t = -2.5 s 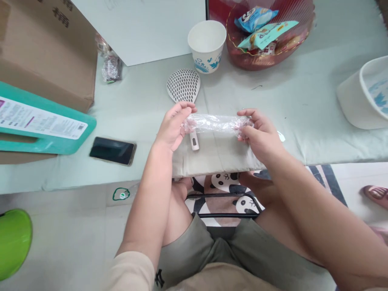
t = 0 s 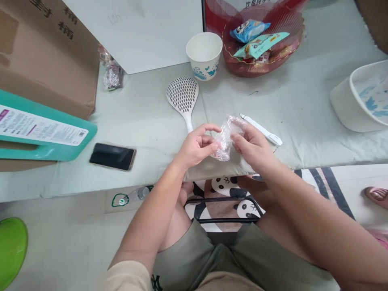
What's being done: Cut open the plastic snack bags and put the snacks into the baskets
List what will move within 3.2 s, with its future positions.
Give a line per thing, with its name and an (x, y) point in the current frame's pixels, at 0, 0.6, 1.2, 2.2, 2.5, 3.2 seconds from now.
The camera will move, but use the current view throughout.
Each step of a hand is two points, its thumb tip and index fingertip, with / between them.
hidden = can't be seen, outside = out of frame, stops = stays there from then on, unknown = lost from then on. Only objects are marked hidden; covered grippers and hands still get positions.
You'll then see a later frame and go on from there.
clear plastic wrapper: (224, 140) (227, 141) (217, 154) (210, 191) hidden hidden
left hand: (224, 145)/(221, 134) (227, 150)/(233, 133) (217, 156)/(217, 156) (210, 194)/(213, 189) (217, 200)/(220, 205) (196, 154)/(205, 145)
right hand: (228, 133)/(224, 120) (229, 143)/(233, 155) (222, 160)/(222, 144) (225, 188)/(228, 187) (221, 174)/(224, 175) (220, 168)/(221, 172)

